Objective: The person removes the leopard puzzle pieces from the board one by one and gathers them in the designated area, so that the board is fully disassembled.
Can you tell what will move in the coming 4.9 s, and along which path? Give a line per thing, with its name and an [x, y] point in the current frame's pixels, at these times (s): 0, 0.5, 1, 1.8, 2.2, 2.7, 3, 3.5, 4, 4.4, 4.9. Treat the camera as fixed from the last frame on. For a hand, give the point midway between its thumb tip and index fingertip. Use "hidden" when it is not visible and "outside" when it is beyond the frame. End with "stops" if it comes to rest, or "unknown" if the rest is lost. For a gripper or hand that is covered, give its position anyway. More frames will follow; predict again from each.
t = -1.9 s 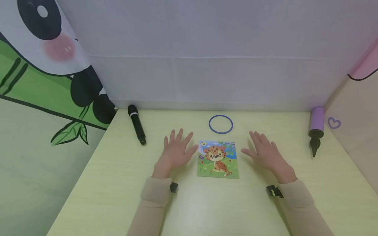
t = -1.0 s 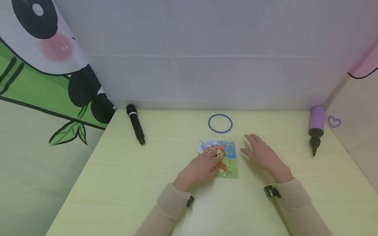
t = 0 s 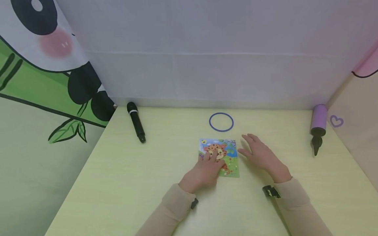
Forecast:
right hand: [235, 142] [233, 142] [228, 141] [218, 142] [216, 141] [215, 142] [215, 142] [213, 143] [206, 143] [202, 143] [200, 143]

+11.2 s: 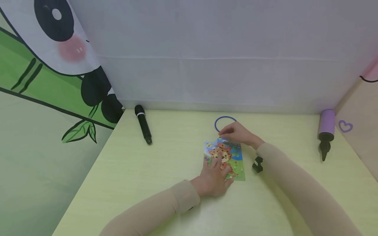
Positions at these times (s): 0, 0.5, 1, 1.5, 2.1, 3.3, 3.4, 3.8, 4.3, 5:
puzzle piece with sky and leopard ear: [223, 143] [239, 144] [251, 149] [249, 149] [249, 149] [249, 154] stops
right hand: [215, 136] [231, 136] [241, 142] [238, 143] [238, 142] [222, 142] [221, 142] [217, 144] [214, 145] [213, 146]

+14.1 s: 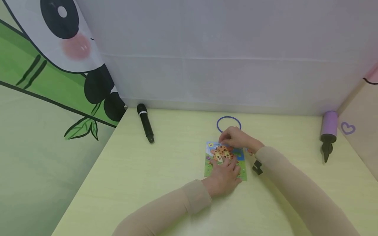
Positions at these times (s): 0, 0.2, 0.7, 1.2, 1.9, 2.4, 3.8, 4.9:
puzzle piece with spotted leopard forehead: [224, 149] [225, 149] [225, 143] [239, 143] [262, 148] [266, 150] [265, 152] hidden
right hand: [215, 143] [215, 141] [216, 136] [230, 137] [253, 143] [255, 145] [242, 143] [228, 147]

